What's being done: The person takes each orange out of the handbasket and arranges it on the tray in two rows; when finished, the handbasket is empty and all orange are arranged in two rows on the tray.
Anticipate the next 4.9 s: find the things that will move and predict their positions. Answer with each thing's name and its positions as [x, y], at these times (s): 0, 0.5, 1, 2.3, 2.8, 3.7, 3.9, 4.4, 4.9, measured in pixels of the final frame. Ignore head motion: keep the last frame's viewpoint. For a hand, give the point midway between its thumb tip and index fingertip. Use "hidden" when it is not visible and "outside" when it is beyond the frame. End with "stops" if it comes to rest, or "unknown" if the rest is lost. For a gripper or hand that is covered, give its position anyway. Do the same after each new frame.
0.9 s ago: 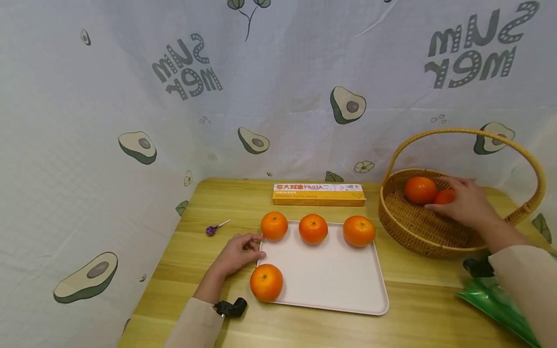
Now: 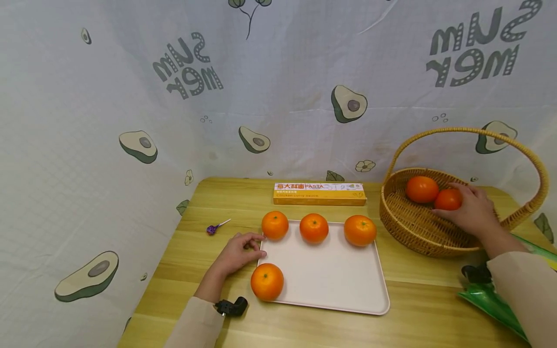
orange: [450, 201] [450, 200] [450, 201] [447, 192] [431, 192] [391, 206] [377, 214] [353, 234] [332, 255]
right hand: [457, 196] [459, 197] [462, 199] [460, 189] [438, 189] [399, 206] [386, 214] [356, 235] [335, 258]

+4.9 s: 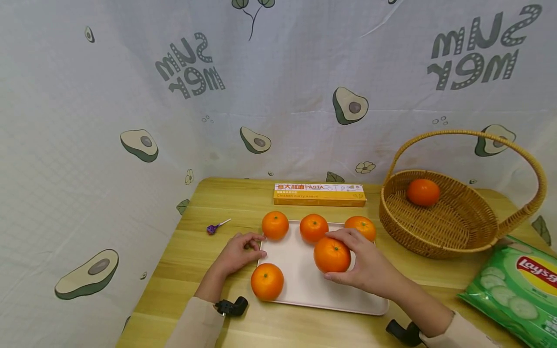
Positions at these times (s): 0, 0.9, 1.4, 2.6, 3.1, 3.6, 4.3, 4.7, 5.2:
orange: [332, 255] [312, 287] stops
right hand: [335, 259] [317, 292] [317, 292] [368, 237] [415, 195] [433, 185] stops

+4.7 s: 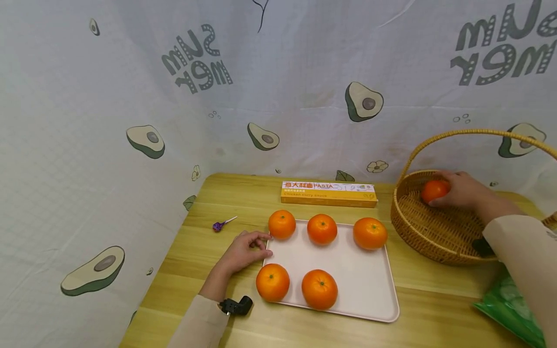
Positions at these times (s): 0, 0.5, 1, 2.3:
orange: [437, 192] [436, 193] [436, 191] [407, 224]
right hand: [446, 189] [448, 190] [448, 190] [424, 223]

